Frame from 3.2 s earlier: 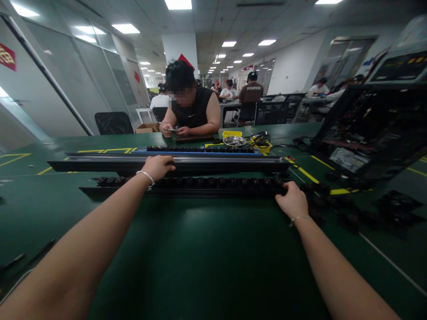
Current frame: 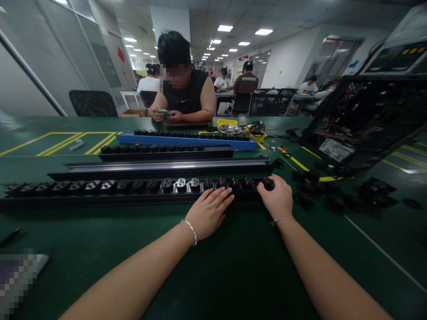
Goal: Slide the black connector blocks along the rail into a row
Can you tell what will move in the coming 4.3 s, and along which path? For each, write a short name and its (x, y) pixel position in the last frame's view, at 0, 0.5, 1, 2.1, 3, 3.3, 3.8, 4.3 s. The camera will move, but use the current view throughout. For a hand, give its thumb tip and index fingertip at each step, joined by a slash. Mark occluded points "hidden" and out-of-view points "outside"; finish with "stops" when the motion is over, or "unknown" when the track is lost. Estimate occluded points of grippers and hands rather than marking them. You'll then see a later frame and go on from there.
black connector block: (268, 184) (272, 183) (274, 183) (277, 182) (278, 182) (278, 181) (279, 181) (283, 182)
black connector block: (248, 183) (248, 183) (248, 183) (238, 182) stops
black connector block: (236, 183) (236, 183) (236, 183) (224, 184) stops
left hand: (225, 216)/(235, 198) (224, 216)/(234, 199) (228, 213)/(237, 199) (247, 199)/(253, 188) (242, 207)/(251, 191) stops
right hand: (261, 184)/(266, 180) (265, 184)/(269, 179) (267, 183)/(273, 178) (269, 183)/(274, 179) (270, 183)/(274, 178) (270, 183)/(273, 177) (270, 183)/(275, 175) (273, 183)/(278, 178)

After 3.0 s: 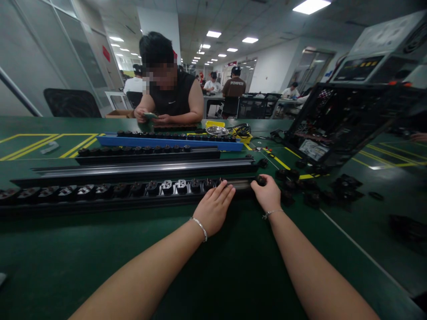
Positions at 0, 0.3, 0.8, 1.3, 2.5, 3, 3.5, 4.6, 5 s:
black connector block: (261, 180) (261, 180) (262, 180) (266, 180) (277, 182) (278, 183) (273, 186) stops
black connector block: (221, 181) (221, 181) (221, 181) (221, 181) (221, 181) (221, 181) (224, 186) (230, 186) (230, 186)
left hand: (227, 206)/(236, 190) (226, 209)/(235, 190) (227, 209)/(236, 190) (227, 208)/(236, 190) (226, 210)/(236, 190) (218, 213)/(226, 196) (205, 208)/(211, 192) stops
right hand: (254, 182)/(258, 177) (254, 182)/(257, 176) (254, 182)/(259, 175) (257, 181)/(262, 177) (269, 182)/(274, 179) (273, 183)/(278, 177) (218, 186)/(224, 181) (225, 185)/(230, 183) (226, 185)/(230, 183)

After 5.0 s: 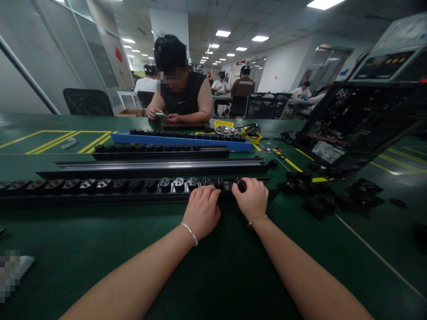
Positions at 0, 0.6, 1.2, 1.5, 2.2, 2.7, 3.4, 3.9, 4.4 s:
black connector block: (242, 186) (245, 185) (251, 184) (252, 184) (257, 184) (258, 184) (261, 183) (263, 184) (265, 184)
right hand: (236, 185)/(240, 183) (240, 185)/(243, 184) (245, 184)/(249, 183) (248, 184)/(251, 183) (252, 184)/(255, 183) (253, 184)/(257, 182) (256, 184)/(260, 182) (258, 184)/(262, 182) (260, 183)/(265, 181)

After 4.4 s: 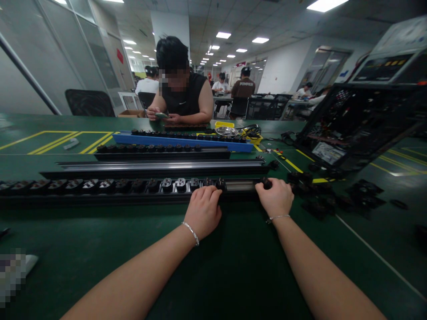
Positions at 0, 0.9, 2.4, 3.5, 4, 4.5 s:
black connector block: (267, 184) (270, 183) (279, 183) (289, 185) (291, 184) (291, 190)
left hand: (218, 205)/(223, 192) (218, 206)/(223, 192) (218, 206)/(223, 192) (217, 206)/(223, 192) (216, 203)/(220, 193) (204, 190)/(203, 179)
right hand: (262, 184)/(266, 182) (265, 184)/(269, 182) (272, 183)/(278, 181) (283, 188)/(289, 184) (288, 189)/(294, 182) (222, 189)/(225, 181)

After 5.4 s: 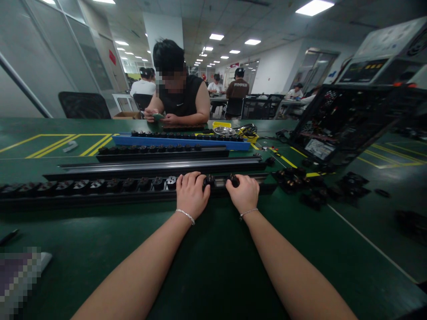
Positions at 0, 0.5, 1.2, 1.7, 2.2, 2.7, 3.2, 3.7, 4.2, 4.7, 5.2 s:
black connector block: (235, 181) (237, 181) (238, 181) (240, 181) (243, 182) (247, 181) (250, 181) (253, 181) (255, 180) (260, 180) (262, 179)
left hand: (208, 185)/(206, 177) (208, 185)/(206, 176) (210, 206)/(213, 187) stops
right hand: (230, 181)/(233, 179) (232, 181)/(234, 179) (233, 181)/(236, 179) (235, 181)/(239, 179) (237, 181)/(241, 179) (243, 180)/(245, 179) (246, 180)/(248, 179) (248, 180)/(250, 181) (250, 180)/(254, 183) (255, 180)/(258, 181) (257, 180)/(260, 181)

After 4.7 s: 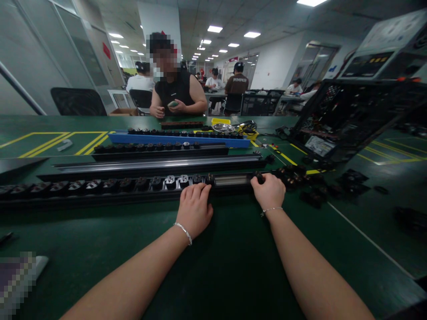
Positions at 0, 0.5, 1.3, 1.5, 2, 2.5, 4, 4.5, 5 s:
black connector block: (260, 179) (262, 178) (268, 177) (269, 178) (272, 177) (277, 177) (306, 186) (303, 188) (299, 190)
right hand: (255, 178)/(259, 179) (258, 178)/(260, 179) (263, 178)/(266, 178) (264, 177)/(267, 179) (267, 177)/(269, 178) (272, 177)/(274, 177) (298, 190)/(307, 193) (295, 197)/(303, 198) (210, 183)/(214, 175)

